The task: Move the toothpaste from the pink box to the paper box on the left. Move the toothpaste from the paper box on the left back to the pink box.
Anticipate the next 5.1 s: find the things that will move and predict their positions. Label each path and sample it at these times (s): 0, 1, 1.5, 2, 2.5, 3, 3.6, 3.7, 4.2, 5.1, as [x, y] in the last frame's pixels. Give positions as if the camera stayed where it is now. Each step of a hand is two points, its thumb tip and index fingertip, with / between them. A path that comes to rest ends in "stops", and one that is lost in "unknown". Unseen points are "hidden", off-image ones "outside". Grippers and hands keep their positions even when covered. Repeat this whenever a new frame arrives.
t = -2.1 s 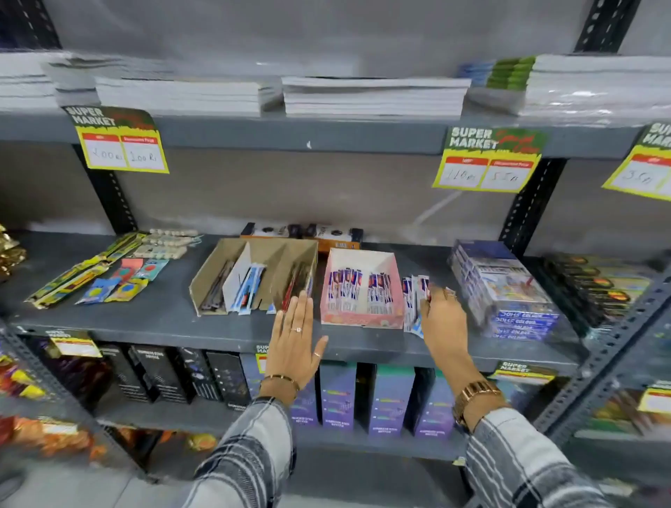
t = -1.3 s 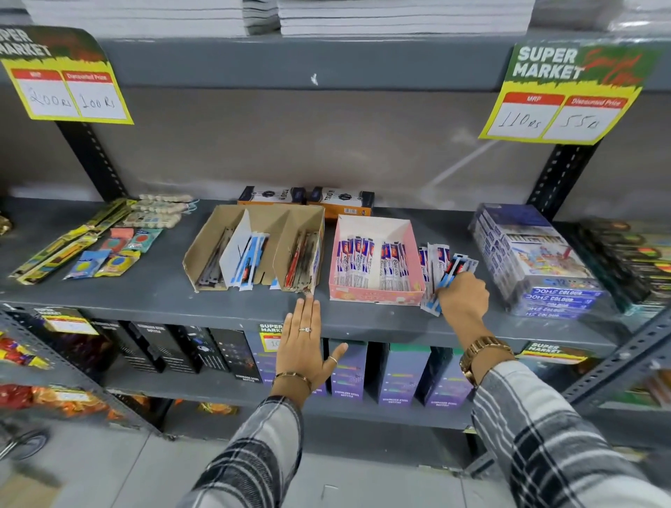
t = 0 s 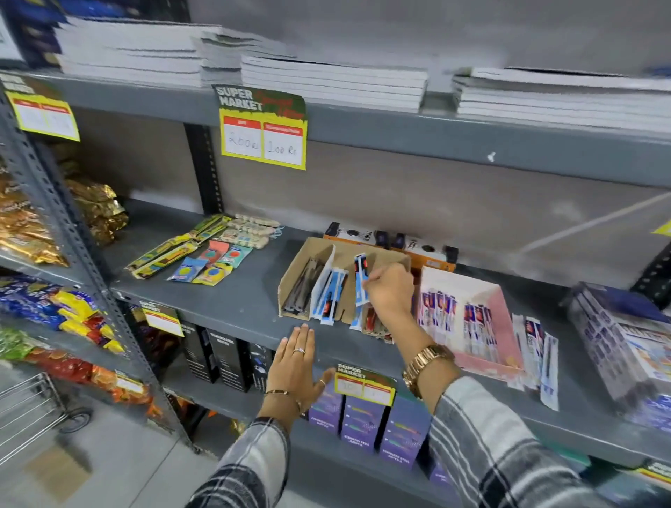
blue toothpaste packet: [361, 279] [362, 285] [352, 310] [352, 310] [352, 310] [352, 310] [352, 310] [352, 310] [352, 310] hidden
blue toothpaste packet: [549, 370] [549, 370] [549, 370] [549, 370] [549, 370] [562, 356] [511, 320] [486, 312] [363, 278] [355, 284]
left hand: [335, 361]/[309, 322] [326, 364]/[310, 324] [329, 366]/[311, 324] [413, 385]/[401, 345] [436, 396]/[411, 350] [437, 398]/[413, 349] [392, 387]/[387, 347] [378, 381]/[369, 342] [322, 348]/[310, 321] [323, 349]/[314, 319]
right hand: [373, 282]/[371, 279] [346, 299]/[348, 294] [372, 278]/[367, 262] [502, 318]/[500, 301] [538, 380]/[557, 378] [568, 387]/[576, 379] [519, 341]/[516, 327] [494, 330]/[490, 317] [369, 284]/[364, 276] [342, 301]/[349, 292]

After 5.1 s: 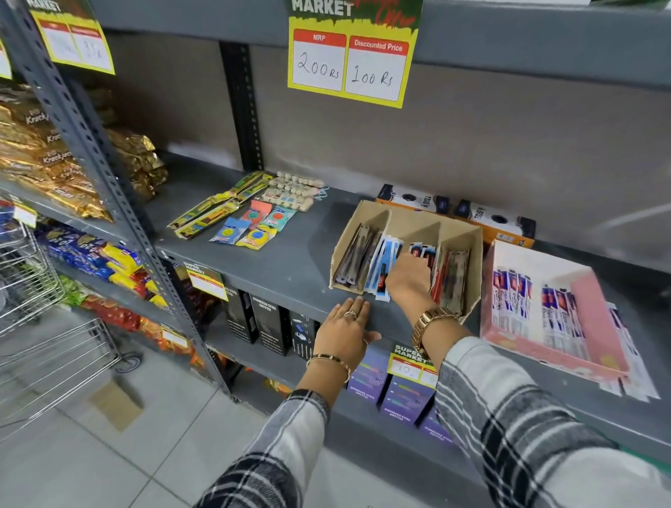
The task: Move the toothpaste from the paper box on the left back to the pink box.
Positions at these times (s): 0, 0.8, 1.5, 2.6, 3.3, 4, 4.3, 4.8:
blue toothpaste packet: [416, 257] [417, 278] stops
white and purple toothpaste packet: [630, 350] [630, 350] [630, 344] [654, 311] [564, 311] [552, 314] hidden hidden
left hand: [377, 326]/[366, 293] [379, 332]/[367, 297] [479, 371]/[472, 332] [482, 365]/[474, 331] [480, 366]/[472, 331] [479, 368]/[473, 330] [476, 374]/[475, 332] [485, 377]/[475, 330]
right hand: [399, 275]/[406, 265] [483, 285]/[480, 247] [647, 372]/[648, 372] outside/[658, 336] [566, 322]/[566, 320] [586, 311]/[586, 310] [670, 348]/[652, 343] [653, 372]/[665, 376]

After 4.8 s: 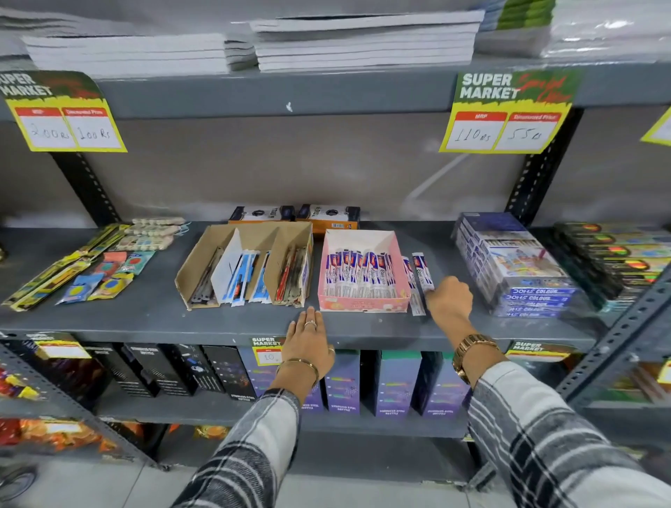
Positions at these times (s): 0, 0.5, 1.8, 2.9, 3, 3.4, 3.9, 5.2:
white and purple toothpaste packet: [424, 275] [415, 267] [349, 267] hidden hidden hidden hidden hidden
white and purple toothpaste packet: [412, 286] [412, 286] [412, 286] [412, 282] [415, 283] [414, 281] [414, 274] [366, 268]
right hand: [432, 291]/[443, 292] [435, 292]/[443, 288] [368, 278]/[377, 274] [422, 297]/[434, 293] [426, 297]/[437, 293] [420, 295]/[433, 293] [420, 292]/[432, 296] [363, 274]/[380, 271]

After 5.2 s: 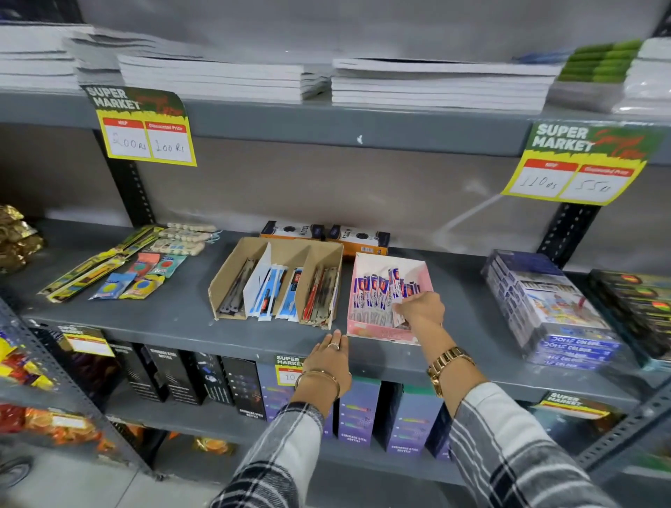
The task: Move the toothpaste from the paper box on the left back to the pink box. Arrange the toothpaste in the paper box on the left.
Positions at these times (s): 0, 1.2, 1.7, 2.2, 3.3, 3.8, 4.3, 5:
blue toothpaste packet: [290, 293] [290, 293] [290, 286] [289, 278] [293, 263] [284, 284] [283, 291] [287, 285]
left hand: [342, 364]/[342, 324] [313, 354]/[307, 330] [254, 347]/[249, 321] stops
right hand: [394, 302]/[410, 301] [331, 275]/[335, 280] [270, 287]/[272, 287] [270, 305]/[275, 303] [299, 225]/[308, 216] [285, 250]/[293, 246] [292, 252]/[296, 247] [272, 301]/[272, 308]

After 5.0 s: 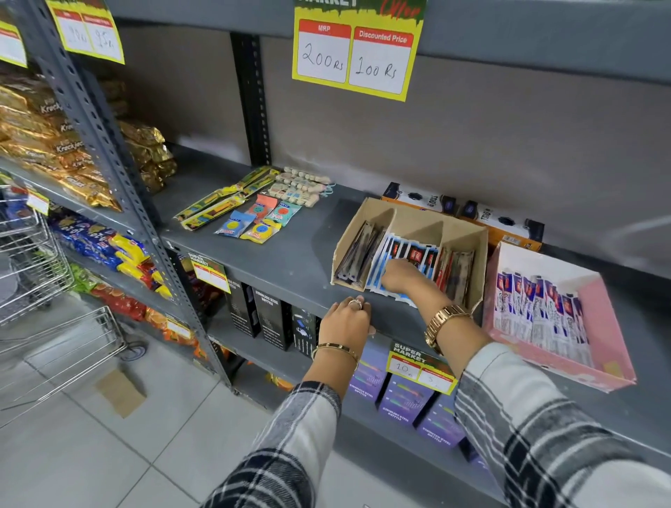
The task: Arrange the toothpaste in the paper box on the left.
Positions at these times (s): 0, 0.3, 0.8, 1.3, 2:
left hand: [369, 322]/[364, 297] [369, 322]/[364, 296] [370, 320]/[365, 296] [367, 319]/[366, 299] [438, 350]/[445, 322]
right hand: [393, 278]/[396, 287] [393, 277]/[395, 282] [394, 302]/[394, 272] [406, 303]/[396, 258] [517, 325]/[523, 321]

